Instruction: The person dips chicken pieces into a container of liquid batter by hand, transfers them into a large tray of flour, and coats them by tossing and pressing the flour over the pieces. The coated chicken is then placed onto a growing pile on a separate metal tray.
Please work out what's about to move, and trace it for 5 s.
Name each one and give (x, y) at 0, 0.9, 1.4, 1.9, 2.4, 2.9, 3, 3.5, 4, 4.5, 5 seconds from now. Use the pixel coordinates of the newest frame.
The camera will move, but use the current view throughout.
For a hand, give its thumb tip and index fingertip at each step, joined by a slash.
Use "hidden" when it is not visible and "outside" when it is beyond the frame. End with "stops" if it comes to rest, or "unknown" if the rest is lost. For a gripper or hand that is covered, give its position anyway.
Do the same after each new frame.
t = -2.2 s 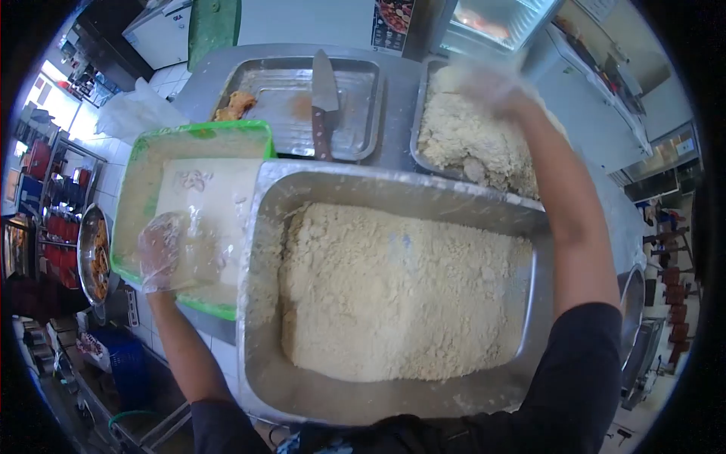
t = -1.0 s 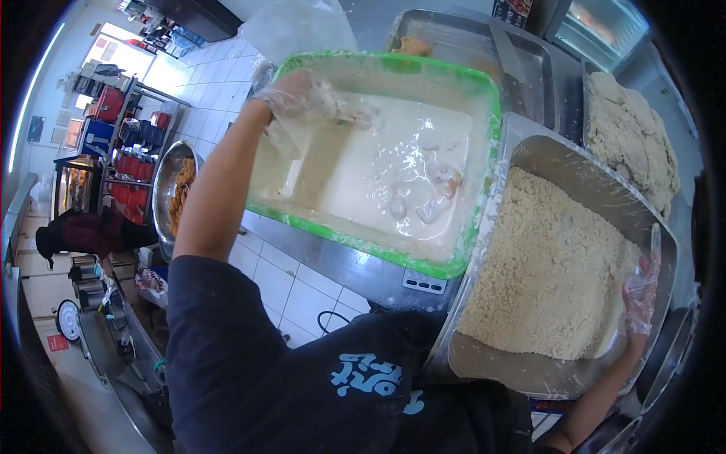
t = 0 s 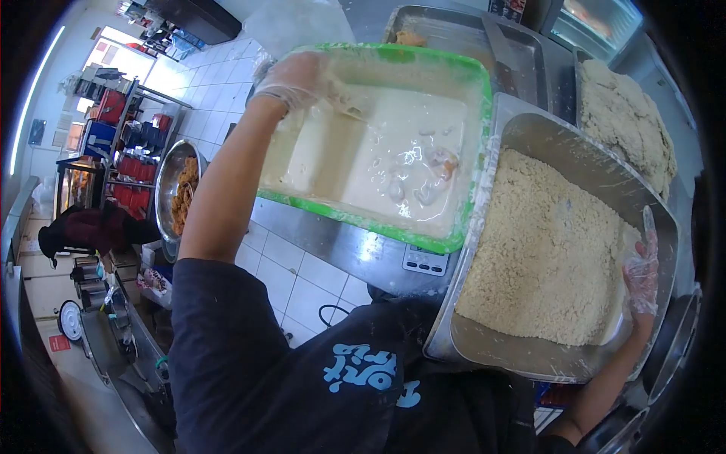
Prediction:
long chicken piece: (346, 102) (339, 137) (348, 130) (355, 126) (317, 121) (297, 164) (273, 171) (547, 297) (541, 295) hidden hidden
left hand: (331, 87)/(322, 75) (317, 105)/(305, 98) (375, 145)/(363, 141) (316, 127)/(299, 124) (311, 113)/(308, 107) (275, 135)/(264, 116) (284, 145)/(276, 122) (522, 289)/(522, 270) (338, 153)/(321, 122) (349, 171)/(341, 148) (347, 158)/(337, 143)
right hand: (624, 262)/(648, 220) (620, 269)/(643, 235) (625, 273)/(643, 236) (619, 269)/(640, 234) (632, 274)/(649, 246) (666, 320)/(674, 304) (665, 321)/(673, 305) (655, 313)/(663, 290) (549, 162)/(532, 154) (552, 245)/(525, 219) (473, 289)/(452, 279)

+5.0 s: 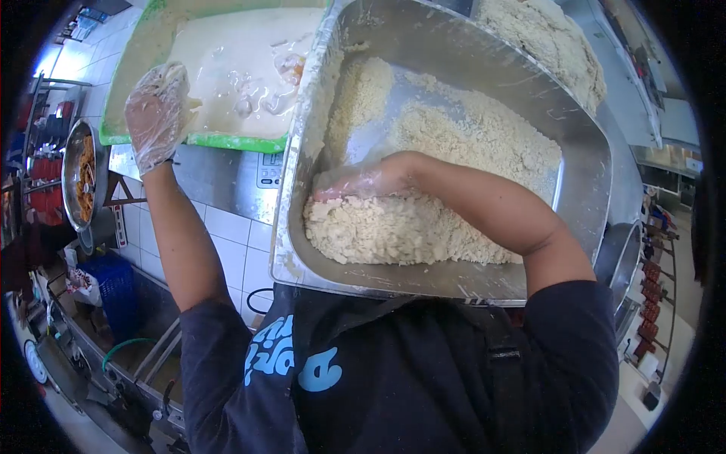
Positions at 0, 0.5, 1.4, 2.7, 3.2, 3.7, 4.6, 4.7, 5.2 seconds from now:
right hand: (322, 193)/(309, 190) (408, 209)/(402, 190) (429, 208)/(396, 185) (332, 236)/(313, 200) (461, 134)/(439, 139) (343, 212)/(357, 204) (374, 181)/(372, 135) (398, 169)/(397, 122) (342, 103)/(357, 106)

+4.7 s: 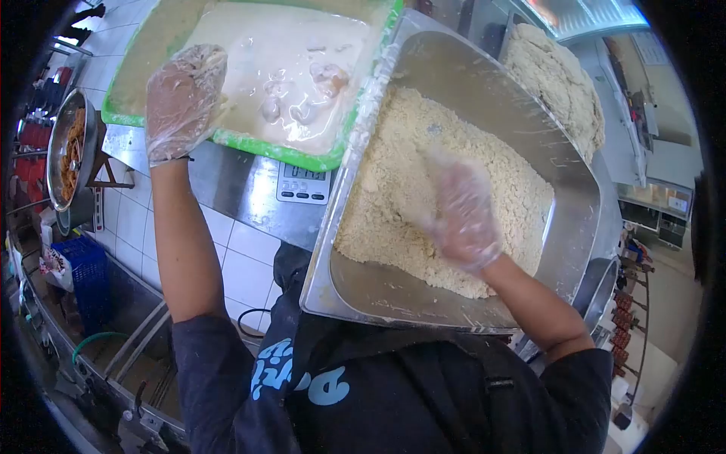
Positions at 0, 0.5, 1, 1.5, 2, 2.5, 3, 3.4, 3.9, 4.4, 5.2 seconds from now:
long chicken piece: hidden hidden (431, 155) hidden hidden hidden hidden hidden hidden hidden (414, 153)
right hand: (427, 203)/(436, 159) (382, 129)/(388, 132) (449, 196)/(429, 145) (358, 219)/(360, 184) (458, 165)/(417, 169) (425, 243)/(430, 237) (447, 154)/(376, 164) (460, 124)/(455, 99) (476, 167)/(476, 133) (395, 160)/(417, 117) (422, 182)/(413, 134)

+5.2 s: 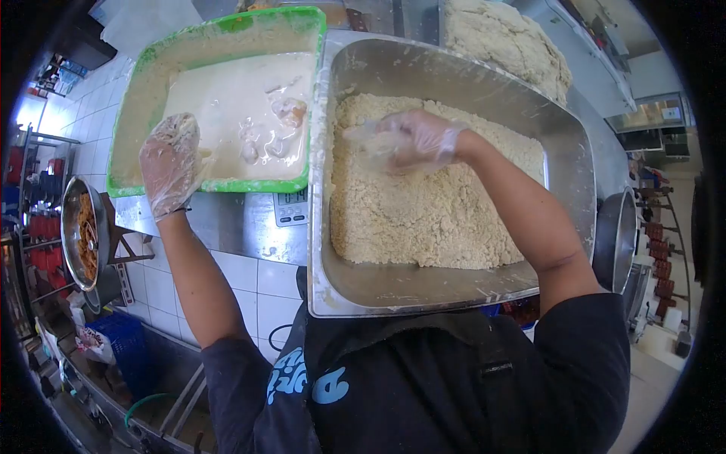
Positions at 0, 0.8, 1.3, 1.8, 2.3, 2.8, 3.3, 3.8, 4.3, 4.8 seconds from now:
long chicken piece: (391, 153) (601, 38) (506, 24) (506, 24) hidden hidden hidden hidden hidden hidden
orange-tinged chicken piece: (289, 111) (289, 111) (289, 111) (289, 111) (289, 111) (285, 101) (251, 90) (223, 83) stops
pale chicken piece: (273, 146) (273, 146) (273, 146) (273, 146) (273, 146) (273, 146) (273, 146) (247, 124) (193, 131) (147, 104)
left hand: (196, 129)/(189, 122) (187, 135)/(183, 125) (189, 129)/(182, 130) (185, 135)/(181, 129) (236, 120)/(257, 92) (272, 96)/(276, 83) (226, 88)/(222, 84) (220, 133)/(236, 120) (153, 136)/(149, 133) (168, 131)/(159, 132)

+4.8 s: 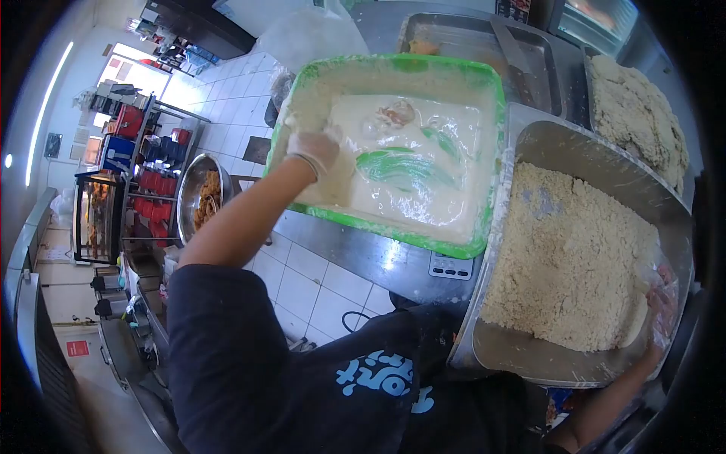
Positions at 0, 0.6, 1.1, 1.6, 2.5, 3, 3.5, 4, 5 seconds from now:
pale chicken piece: (309, 119) (447, 219) (392, 191) (430, 206) (355, 156) (308, 156) (572, 261) (561, 255) (561, 255)
left hand: (332, 152)/(320, 150) (461, 207)/(461, 195) (340, 165)/(326, 162) (445, 211)/(431, 203) (322, 144)/(321, 125) (280, 137)/(277, 120) (552, 237)/(555, 203) (525, 188)/(500, 130) (366, 166)/(362, 135)

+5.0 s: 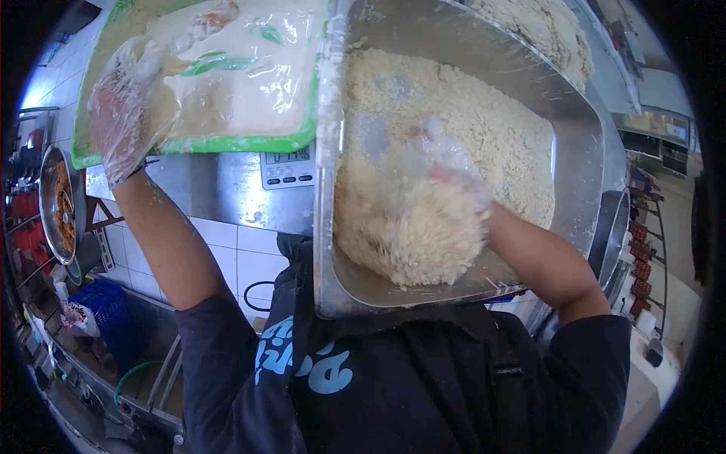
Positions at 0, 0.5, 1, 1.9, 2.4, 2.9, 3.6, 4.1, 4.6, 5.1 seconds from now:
pale chicken piece: (442, 150) (442, 150) (442, 150) hidden hidden hidden (453, 149) (411, 118) hidden hidden
left hand: (153, 78)/(146, 43) (153, 62)/(136, 47) (154, 62)/(139, 49) (158, 57)/(144, 46) (166, 63)/(150, 49) (172, 56)/(159, 46) (179, 58)/(165, 48) (183, 53)/(171, 49) (185, 53)/(177, 43) (187, 48)/(174, 37)
right hand: (416, 178)/(400, 173) (389, 194)/(364, 167) (414, 202)/(398, 200) (471, 87)/(460, 68) (397, 136)/(410, 92) (470, 103)/(425, 138) (472, 180)/(457, 143) (421, 228)/(393, 191) (349, 195)/(335, 206) (545, 165)/(547, 156)

